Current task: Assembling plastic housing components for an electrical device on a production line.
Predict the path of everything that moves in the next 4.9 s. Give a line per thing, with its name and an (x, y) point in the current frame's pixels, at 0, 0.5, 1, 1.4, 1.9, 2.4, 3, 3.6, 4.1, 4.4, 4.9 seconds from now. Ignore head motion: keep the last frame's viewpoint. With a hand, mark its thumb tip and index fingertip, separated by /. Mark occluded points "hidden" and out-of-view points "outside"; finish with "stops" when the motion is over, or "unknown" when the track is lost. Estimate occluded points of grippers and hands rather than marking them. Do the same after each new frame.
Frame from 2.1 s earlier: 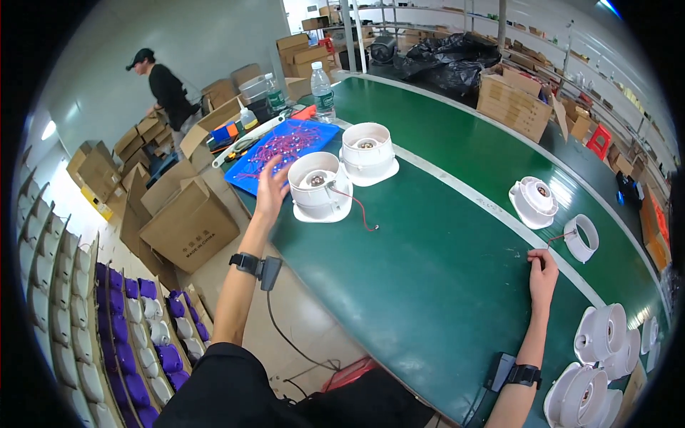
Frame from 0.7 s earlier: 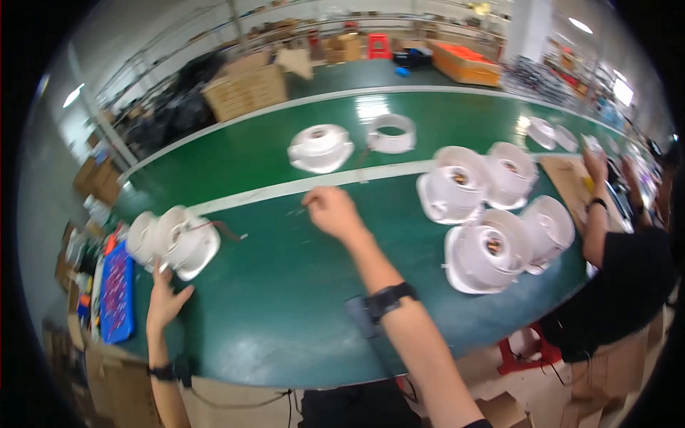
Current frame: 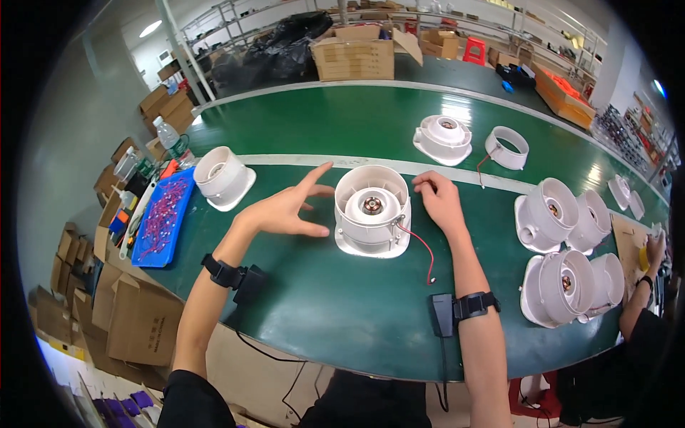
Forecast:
white housing assembly with red wire: (371, 211) (383, 209) (322, 184) stops
white housing assembly with copper motor: (557, 287) (557, 287) (557, 287) (559, 286) (561, 296) (406, 306) (205, 248) stops
white housing assembly with white hub: (605, 284) (605, 284) (605, 284) (602, 286) (598, 299) (487, 311) (265, 254) (272, 253) stops
white plastic ring with wire: (592, 218) (592, 218) (592, 218) (592, 218) (592, 218) (592, 218) (592, 218) (592, 218) (603, 221) (593, 221) (514, 201)
white motor base: (582, 235) (582, 235) (582, 235) (582, 235) (582, 235) (582, 235) (582, 235) (582, 235) (595, 238) (584, 239) (504, 224)
white plastic ring with wire: (550, 211) (550, 211) (550, 211) (550, 211) (550, 211) (550, 211) (550, 211) (550, 211) (567, 211) (556, 212) (451, 184)
white motor base: (537, 227) (537, 227) (537, 227) (537, 227) (537, 227) (537, 227) (537, 227) (537, 227) (559, 232) (547, 236) (443, 211)
left hand: (328, 236)/(328, 162) (372, 245)/(352, 153) (314, 208)/(295, 113) (523, 317)/(548, 240) (530, 325)/(551, 247) (387, 342)/(377, 249) (214, 286)/(193, 227) (395, 338)/(435, 288) (535, 248)/(527, 174) (537, 246)/(534, 168) (427, 220)/(428, 138)
right hand: (423, 184)/(417, 180) (522, 179)/(512, 165) (633, 296)/(627, 289) (627, 279)/(615, 264) (618, 289)/(608, 276) (540, 319)/(536, 290) (291, 292)/(311, 229) (627, 246)/(624, 238) (611, 226)/(600, 215) (616, 230)/(604, 220) (547, 204)/(530, 196)

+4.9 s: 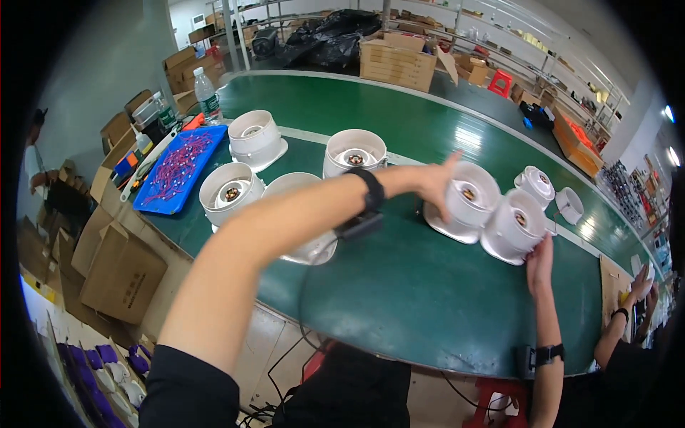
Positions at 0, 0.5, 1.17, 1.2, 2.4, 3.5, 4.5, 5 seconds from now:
white housing assembly with red wire: (355, 156) (307, 141) (297, 143) stops
white plastic ring with wire: (520, 221) (452, 188) (416, 188) (414, 188) (512, 141) (538, 141) (541, 146) (541, 151)
white motor base: (508, 240) (444, 211) (408, 211) (406, 211) hidden hidden hidden hidden
white plastic ring with wire: (470, 195) (388, 163) (360, 149) stops
white motor base: (457, 217) (382, 187) (357, 171) stops
left hand: (442, 222)/(456, 150) (354, 185)/(380, 130) (331, 225)/(359, 186) (327, 241)/(354, 208) (527, 138)/(522, 120) (546, 186)/(540, 167) (541, 148)/(515, 154) (543, 158)/(509, 154)
right hand: (548, 232)/(533, 223) (486, 196)/(472, 190) (444, 190)/(453, 175) (442, 188)/(453, 172) (522, 153)/(517, 135) (550, 134)/(537, 140) (583, 149)/(554, 153) (576, 141)/(542, 139)

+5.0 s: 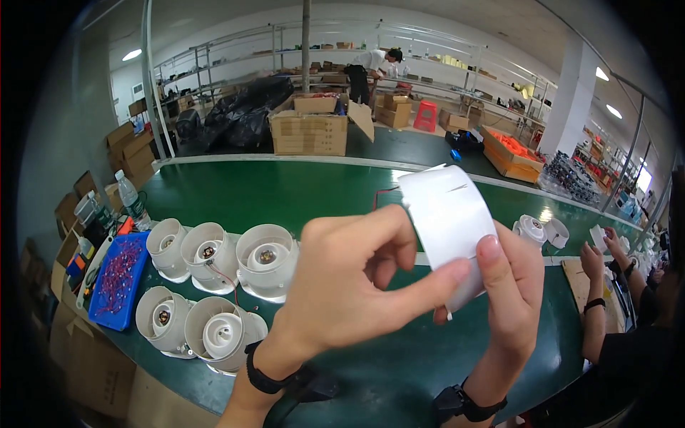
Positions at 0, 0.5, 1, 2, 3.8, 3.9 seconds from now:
white plastic ring with wire: (449, 235) (460, 248) (457, 254) (440, 257) (445, 247) (444, 247)
left hand: (445, 260)/(397, 271) (407, 197)/(409, 171) (448, 332)/(447, 166) (441, 278)/(379, 140) (427, 278)/(440, 173) (426, 272)/(438, 173)
right hand: (488, 232)/(442, 236) (490, 287)/(455, 285) (477, 267)/(444, 256) (473, 292)/(441, 289) (476, 243)/(428, 224) (477, 243)/(429, 225)

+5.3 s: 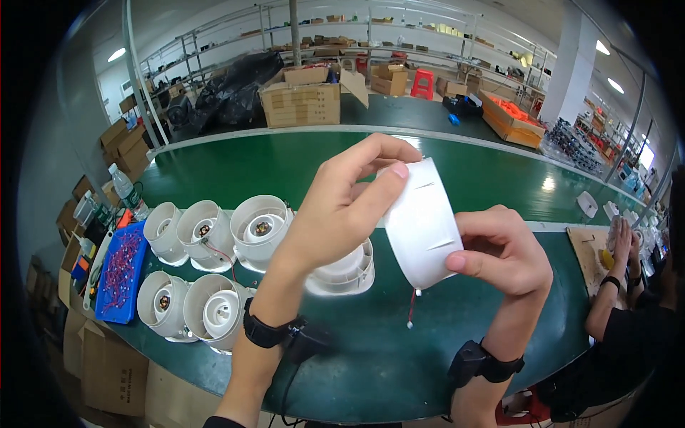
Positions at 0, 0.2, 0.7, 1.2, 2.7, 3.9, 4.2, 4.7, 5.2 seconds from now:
white plastic ring with wire: (422, 223) (415, 224) (411, 207) (397, 235) (349, 177) (440, 189) stops
white motor base: (341, 269) (341, 269) (341, 269) (341, 269) (341, 269) (369, 191) (447, 175) (454, 187) hidden
left hand: (407, 176)/(414, 156) (435, 219)/(431, 160) (421, 201)/(430, 171) (425, 244)/(441, 227) (342, 254)/(361, 200) (332, 196)/(343, 146) (320, 197)/(334, 150) (303, 195)/(310, 152) (346, 226)/(345, 202)
right hand: (452, 259)/(438, 249) (440, 263)/(434, 255) (425, 258)/(422, 249) (417, 262)/(403, 249) (363, 195)/(356, 190) (398, 227)/(414, 140) (444, 185)/(473, 141) (434, 195)/(451, 161) (381, 209)/(374, 180)

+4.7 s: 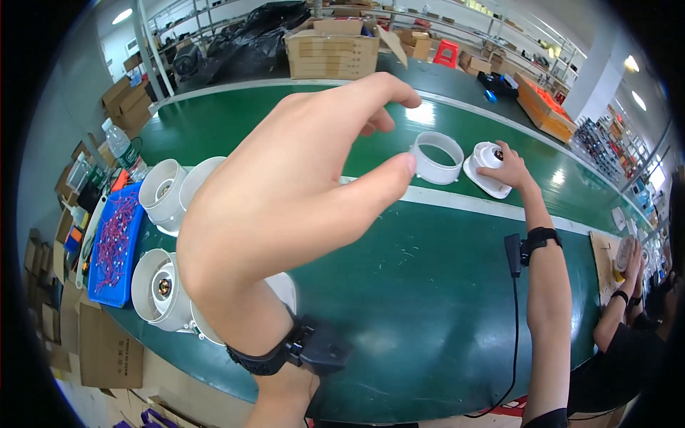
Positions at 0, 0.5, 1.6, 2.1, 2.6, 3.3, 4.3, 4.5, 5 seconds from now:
white motor base: (489, 168) hidden (549, 188) stops
white plastic ring with wire: (285, 197) (285, 197) hidden (523, 221) (555, 186) (532, 179) (565, 209) (569, 220) (603, 243)
left hand: (383, 163)/(390, 102) (446, 218)/(446, 184) (466, 298)/(500, 227) (486, 234)/(490, 144) (515, 137)/(467, 66) (444, 100)/(440, 46) (523, 107)/(502, 117) (520, 103)/(505, 116) (463, 81)/(485, 103)
right hand: (463, 172)/(481, 139) (421, 183)/(416, 149) (343, 246)/(339, 236) (474, 253)/(486, 261) (564, 218)/(533, 214) (532, 213)/(493, 211) (467, 251)/(477, 261) (462, 275)/(476, 280) (571, 329)/(555, 301)

